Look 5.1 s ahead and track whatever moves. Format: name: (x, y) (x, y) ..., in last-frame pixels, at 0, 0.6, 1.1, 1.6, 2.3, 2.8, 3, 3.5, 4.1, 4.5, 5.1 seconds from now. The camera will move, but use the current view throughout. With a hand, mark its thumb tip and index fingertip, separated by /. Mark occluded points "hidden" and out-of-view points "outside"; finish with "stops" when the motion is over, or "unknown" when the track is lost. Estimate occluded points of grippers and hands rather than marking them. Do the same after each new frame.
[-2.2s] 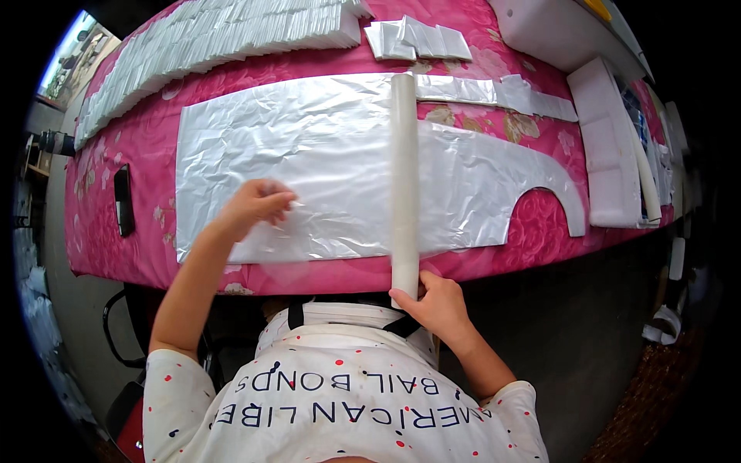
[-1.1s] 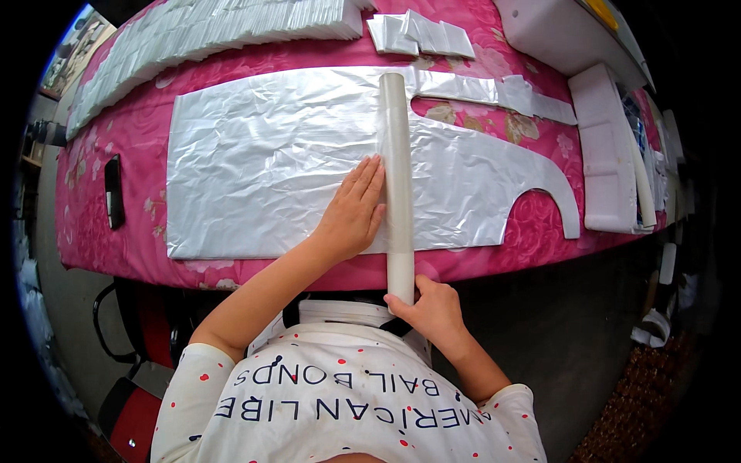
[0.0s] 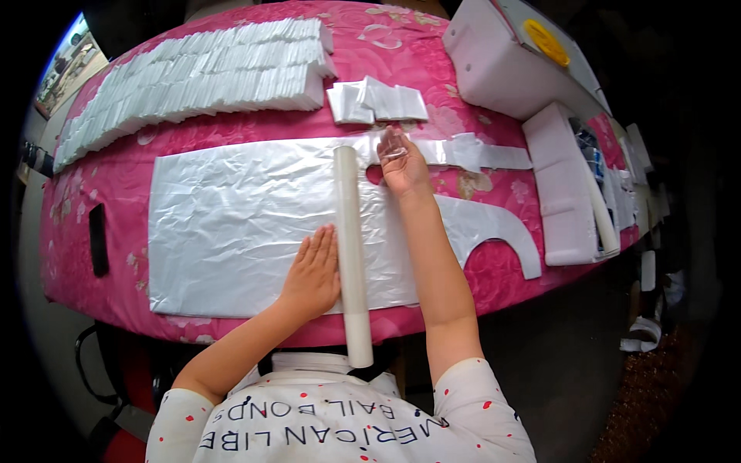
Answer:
cream plastic pipe: (351, 251) (351, 251) (351, 251) (351, 251) (353, 253) (355, 251) (352, 252) (281, 255) (209, 261) (181, 266) (160, 270)
thin translucent plastic apron: (276, 228) (268, 228) (265, 228) (255, 228) (255, 228) (259, 230) (257, 232) (247, 230) (230, 234) (201, 239) (180, 222)
left hand: (337, 272)/(334, 234) (339, 272)/(334, 234) (348, 271)/(344, 233) (350, 270)/(344, 232) (331, 265)/(324, 224) (316, 146)/(342, 158) (318, 152)/(332, 162) (202, 245)/(207, 232) (198, 337)/(198, 323) (183, 340)/(179, 324) (195, 344)/(180, 315)
right hand: (405, 134)/(398, 129) (535, 106)/(523, 85) (167, 226)/(173, 205) (221, 328)/(200, 289) (347, 305)/(342, 270) (348, 309)/(345, 272) (348, 314)/(346, 270) (250, 355)/(233, 320) (209, 292)/(187, 256) (196, 261)/(177, 232) (147, 240)/(168, 197)

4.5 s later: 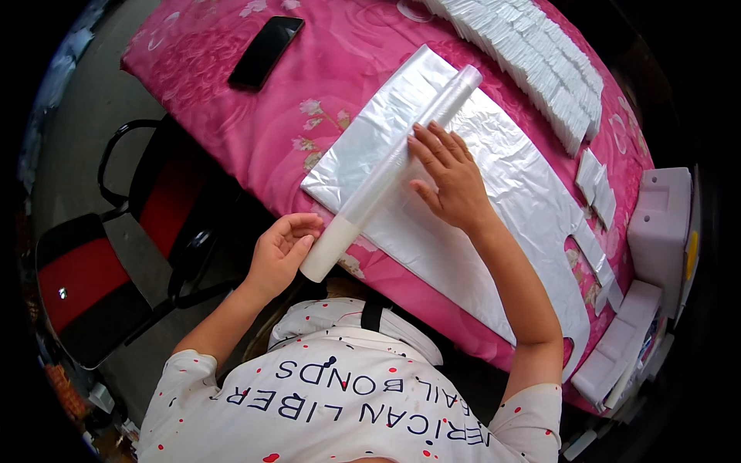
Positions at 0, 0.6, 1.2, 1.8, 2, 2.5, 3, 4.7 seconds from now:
cream plastic pipe: (390, 174) (365, 158) (455, 221) (439, 266) (419, 266) (414, 265) (372, 307) (539, 254)
thin translucent plastic apron: (396, 150) (382, 115) (460, 172) (448, 240) (428, 242) (434, 242) (529, 261) (480, 225)
left hand: (312, 239)/(317, 218) (332, 257)/(324, 208) (394, 311)/(396, 290) (365, 285)/(359, 297) (362, 289)/(357, 300) (361, 294)/(358, 296) (314, 322)/(318, 308) (427, 333)/(458, 293)
right hand: (406, 182)/(411, 138) (365, 111)/(415, 92) (471, 178)/(464, 155) (540, 215)/(540, 207) (552, 223)/(545, 216) (513, 229)/(509, 229) (590, 255)/(587, 254) (533, 286)/(552, 264)

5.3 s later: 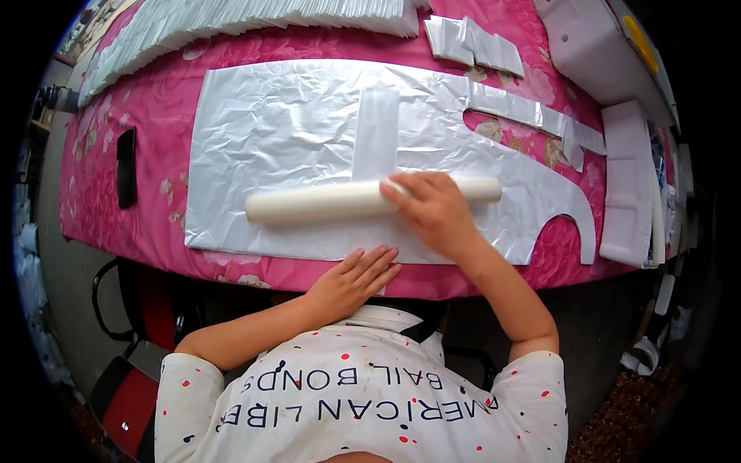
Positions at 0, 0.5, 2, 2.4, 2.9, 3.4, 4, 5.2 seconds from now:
cream plastic pipe: (376, 198) (370, 105) (367, 116) stops
thin translucent plastic apron: (375, 168) (375, 184) (378, 165) (377, 165) (377, 160) (369, 212) (369, 190) (367, 216)
left hand: (372, 289)/(394, 263) (366, 296)/(389, 270) (359, 217)/(358, 173) (386, 240)/(373, 184) (360, 210)/(373, 175) (346, 249)/(368, 225) (345, 207)/(327, 162) (352, 263)/(362, 256)
right hand: (406, 207)/(387, 186) (400, 113)/(384, 89) (392, 187)/(393, 198) (388, 193)/(393, 191) (400, 197)/(383, 167) (393, 228)/(374, 215) (385, 198)/(390, 204) (391, 263)/(382, 258)

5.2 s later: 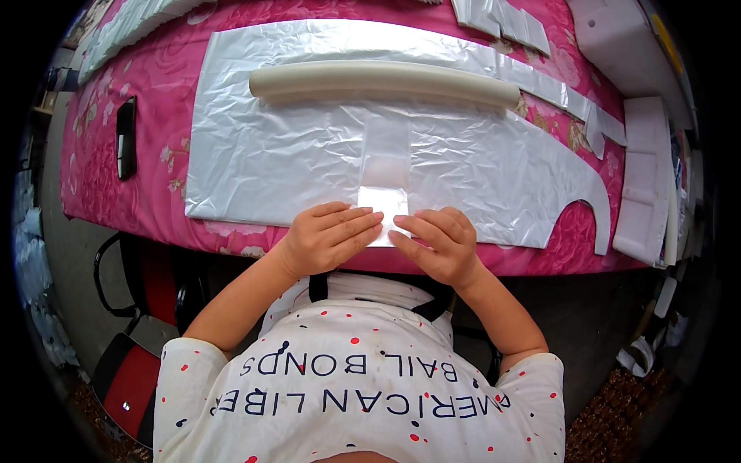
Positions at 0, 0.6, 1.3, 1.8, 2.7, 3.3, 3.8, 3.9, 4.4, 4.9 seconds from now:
cream plastic pipe: (388, 79) (388, 79) (388, 79) (388, 79) (388, 79) (388, 79) (388, 79) (388, 79) (388, 79) (385, 134)
thin translucent plastic apron: (384, 185) (387, 195) (387, 198) (387, 166) (399, 172) (318, 271) (375, 183) (461, 84) (530, 40) (539, 37)
left hand: (366, 236)/(377, 228) (366, 242)/(380, 232) (360, 226)/(379, 204) (366, 181)/(342, 130) (415, 213)/(388, 133) (298, 272)/(304, 264) (305, 255)/(301, 230) (305, 250)/(301, 221) (317, 243)/(318, 211) (386, 219)/(385, 157)
right hand: (408, 237)/(399, 231) (409, 222)/(402, 209) (412, 220)/(403, 209) (405, 174)/(411, 189) (428, 201)/(445, 195) (289, 242)/(290, 191) (395, 185)/(397, 177) (488, 92)/(486, 89) (539, 45)/(554, 41) (442, 210)/(448, 173)

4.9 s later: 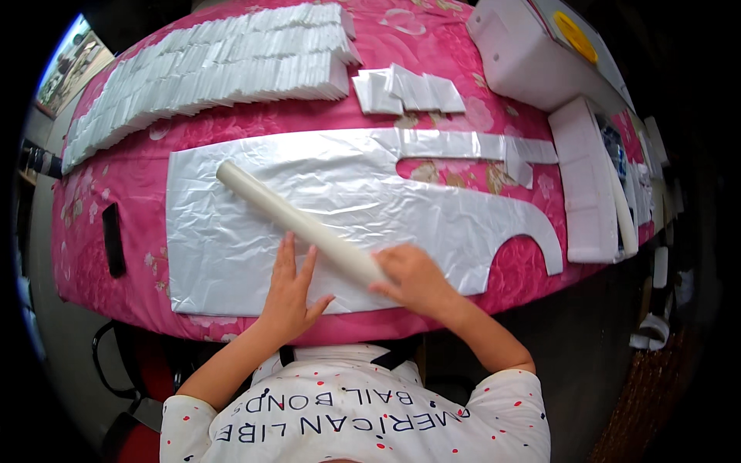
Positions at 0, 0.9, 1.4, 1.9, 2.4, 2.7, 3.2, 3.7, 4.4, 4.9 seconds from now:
cream plastic pipe: (313, 233) (391, 245) stops
thin translucent plastic apron: (330, 218) (333, 228) (337, 232) (307, 222) (303, 223) (301, 223) (300, 222) (298, 222) (287, 218) (267, 227)
left hand: (331, 300)/(317, 251) (413, 317)/(417, 269) (378, 287)/(381, 276) (199, 251)/(200, 237) (370, 254)/(376, 219) (370, 262)/(369, 219) (369, 263)/(368, 220) (371, 262)/(369, 220) (381, 262)/(377, 217) (337, 174)/(353, 162)
right hand: (376, 284)/(376, 252) (545, 242)/(550, 237) (382, 323)/(384, 300) (389, 339)/(411, 328) (387, 340)/(407, 337) (392, 289)/(407, 301) (422, 133)/(412, 133) (570, 135)/(564, 122) (187, 254)/(183, 225) (366, 275)/(360, 241)

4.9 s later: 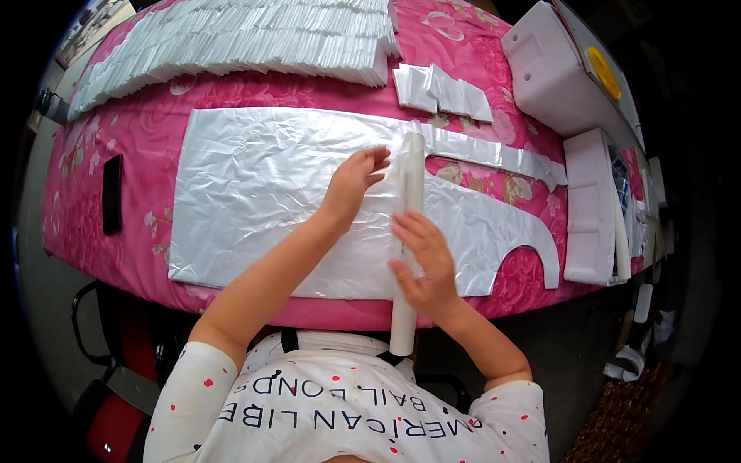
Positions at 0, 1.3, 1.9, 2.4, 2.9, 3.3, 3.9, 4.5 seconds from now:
cream plastic pipe: (409, 237) (215, 223) (194, 230) (229, 222) (254, 228) (281, 237) (286, 278) (292, 298)
thin translucent plastic apron: (295, 199) (202, 194) (174, 199) (214, 194) (244, 195) (286, 203) (302, 242) (357, 225)
left hand: (370, 159)/(383, 151) (200, 304)/(184, 282) (216, 326)/(220, 296) (232, 340)/(250, 305) (221, 310)/(270, 320) (256, 284)/(278, 297) (263, 336)/(267, 337) (260, 356)/(266, 349)
right hand: (388, 262)/(390, 226) (198, 243)/(182, 212) (189, 233)/(191, 211) (236, 277)/(226, 251) (244, 312)/(233, 276) (281, 306)/(282, 287) (345, 180)/(344, 178) (416, 152)/(417, 157)

